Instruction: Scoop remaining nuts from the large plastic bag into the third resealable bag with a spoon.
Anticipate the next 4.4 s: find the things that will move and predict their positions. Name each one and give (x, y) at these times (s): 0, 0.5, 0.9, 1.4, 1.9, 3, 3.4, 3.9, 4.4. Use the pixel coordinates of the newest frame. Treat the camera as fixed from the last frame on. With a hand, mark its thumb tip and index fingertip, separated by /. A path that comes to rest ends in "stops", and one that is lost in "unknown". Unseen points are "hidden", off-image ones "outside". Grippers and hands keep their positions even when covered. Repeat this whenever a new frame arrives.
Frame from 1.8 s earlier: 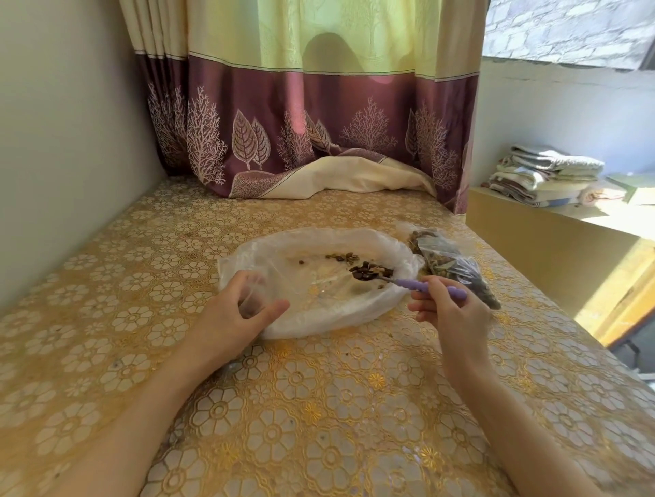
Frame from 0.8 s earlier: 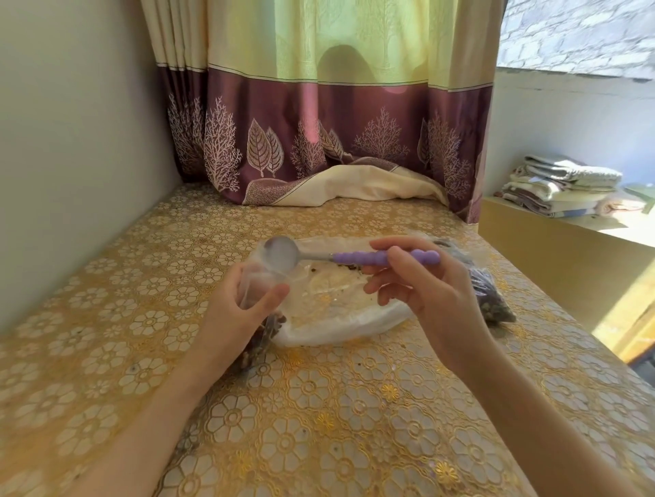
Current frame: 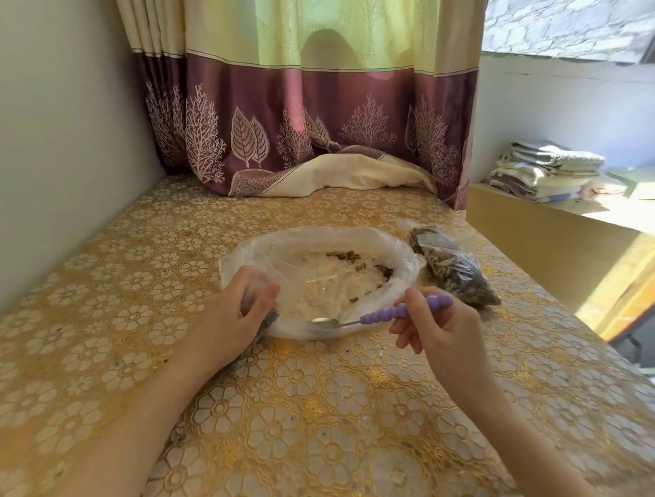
metal spoon with purple handle: (381, 316) (399, 308) (422, 302) (409, 298) (410, 294) (406, 277) (370, 252) (339, 258) (406, 268)
left hand: (274, 289)/(267, 287) (276, 290)/(272, 288) (276, 291)/(274, 289) (279, 290)/(274, 295) (278, 291)/(275, 292) (281, 289)/(272, 286) (290, 305)/(273, 281) (289, 301)/(274, 275) (274, 278)/(266, 280)
right hand: (408, 286)/(394, 312) (429, 287)/(408, 311) (454, 279)/(423, 303) (438, 279)/(408, 297) (431, 275)/(407, 289) (427, 273)/(411, 273) (404, 240)/(385, 247) (370, 259)/(356, 249) (430, 252)/(406, 270)

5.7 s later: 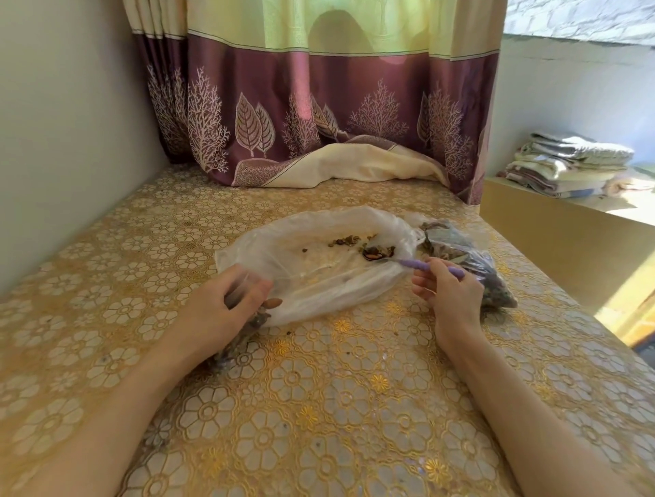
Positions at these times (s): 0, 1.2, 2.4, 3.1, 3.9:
metal spoon with purple handle: (411, 263) (337, 252) (389, 244) (332, 232) (417, 242)
clear resealable bag of nuts: (246, 316) (243, 309) (248, 316) (247, 303) (252, 302)
left hand: (268, 280)/(250, 305) (278, 296)/(263, 280) (281, 279)/(249, 296) (263, 269)/(266, 269) (273, 288)/(260, 292)
right hand: (431, 260)/(418, 261) (372, 256)/(357, 247) (406, 238)/(389, 241) (368, 225)/(351, 224) (442, 216)/(416, 239)

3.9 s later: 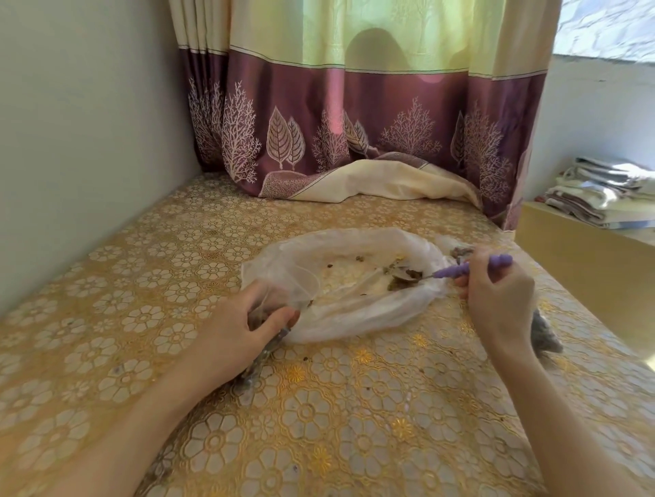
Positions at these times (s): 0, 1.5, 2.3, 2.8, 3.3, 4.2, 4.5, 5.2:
metal spoon with purple handle: (450, 272) (433, 279) (356, 254) (410, 273) (433, 273) (436, 272) (409, 260) (369, 252)
left hand: (293, 309)/(280, 312) (285, 302)/(274, 312) (295, 301)/(281, 291) (290, 305)/(286, 306) (292, 307)/(291, 315) (288, 304)/(292, 307) (285, 299)/(277, 313) (287, 291)/(285, 282)
right hand: (481, 245)/(450, 269) (456, 275)/(436, 283) (389, 256)/(377, 250) (439, 259)/(422, 275) (460, 259)/(434, 273) (454, 272)/(439, 270) (438, 252)/(423, 256) (405, 250)/(385, 249)

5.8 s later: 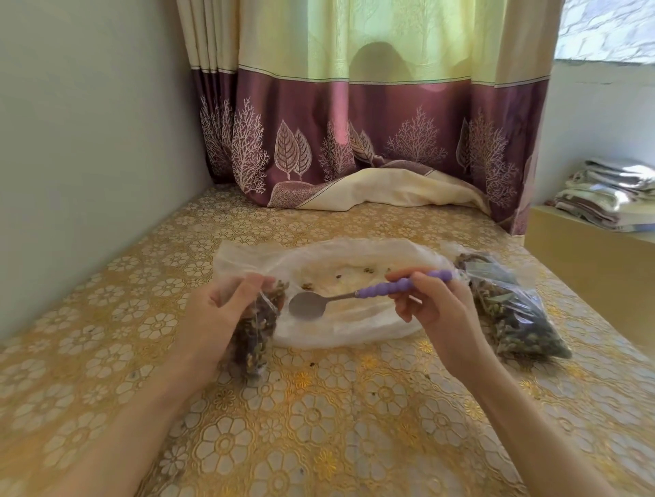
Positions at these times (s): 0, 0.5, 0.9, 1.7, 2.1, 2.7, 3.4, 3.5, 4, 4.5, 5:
metal spoon with purple handle: (372, 291) (321, 316) (362, 273) (334, 271) (327, 270) (338, 269) (297, 224) (290, 228) (345, 252) (331, 283) (331, 289)
clear resealable bag of nuts: (253, 313) (226, 295) (225, 303) (231, 304) (233, 305) (234, 304) (231, 308) stops
left hand: (259, 277)/(279, 278) (218, 252)/(246, 257) (223, 256)/(247, 270) (221, 257)/(253, 275) (221, 254)/(253, 278) (230, 256)/(253, 281) (268, 280)/(253, 297) (272, 282)/(258, 293) (236, 316)/(245, 288) (245, 314)/(245, 268) (246, 316)/(242, 275)
right hand: (409, 273)/(388, 283) (352, 308)/(331, 309) (390, 257)/(372, 269) (358, 254)/(340, 266) (351, 253)/(335, 266) (366, 251)/(351, 263) (332, 207)/(311, 215) (329, 216)/(309, 216) (368, 214)/(353, 245) (358, 246)/(345, 273) (359, 274)/(343, 287)

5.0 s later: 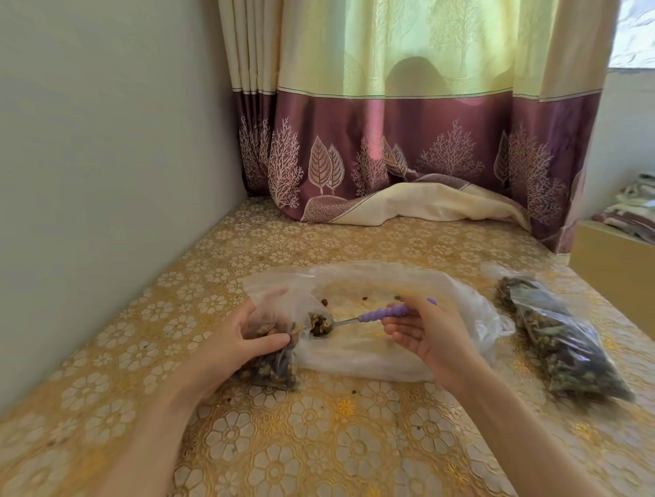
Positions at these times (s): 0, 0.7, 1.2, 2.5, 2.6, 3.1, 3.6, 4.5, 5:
metal spoon with purple handle: (372, 316) (374, 240) (337, 245) (352, 299) (353, 299) (378, 279) (335, 243) (447, 302) (415, 315)
left hand: (291, 342)/(286, 299) (292, 326)/(286, 287) (290, 323)/(282, 278) (280, 309)/(280, 286) (282, 310)/(281, 287) (282, 310)/(280, 288) (292, 317)/(283, 288) stops
right hand: (400, 301)/(385, 315) (415, 223)/(395, 237) (376, 229)/(353, 239) (379, 288)/(364, 299) (382, 290)/(364, 301) (408, 271)/(390, 279) (372, 229)/(351, 234) (481, 270)/(461, 291) (447, 285)/(432, 309)

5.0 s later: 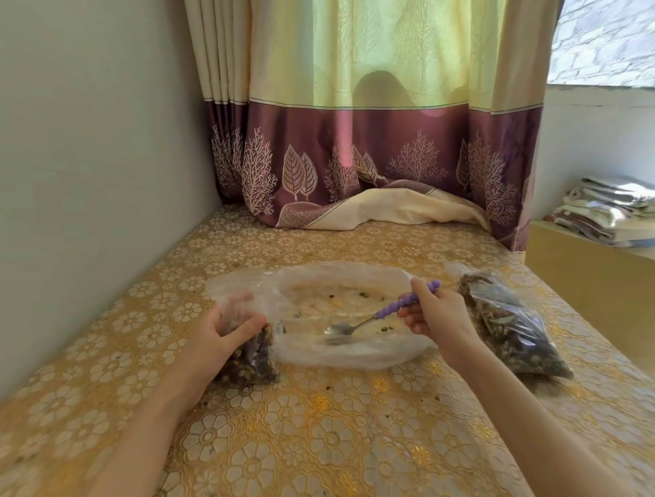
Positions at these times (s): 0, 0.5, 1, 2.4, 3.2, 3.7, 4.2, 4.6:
metal spoon with purple handle: (384, 313) (374, 292) (333, 300) (354, 296) (320, 253) (418, 283) (443, 300) (448, 298)
clear resealable bag of nuts: (247, 332) (245, 332) (245, 331) (258, 334) (253, 332) (266, 332) (275, 335) (277, 336)
left hand: (267, 321)/(260, 295) (265, 319)/(261, 294) (267, 309)/(259, 291) (275, 314)/(267, 312) (278, 314)/(266, 286) (282, 317)/(275, 325) (289, 328)/(268, 334) (293, 330)/(265, 346)
right hand: (412, 283)/(398, 306) (407, 270)/(388, 288) (359, 267)/(341, 299) (385, 282)/(368, 292) (352, 240)/(338, 247) (448, 258)/(430, 280) (475, 279)/(443, 301) (477, 279)/(447, 299)

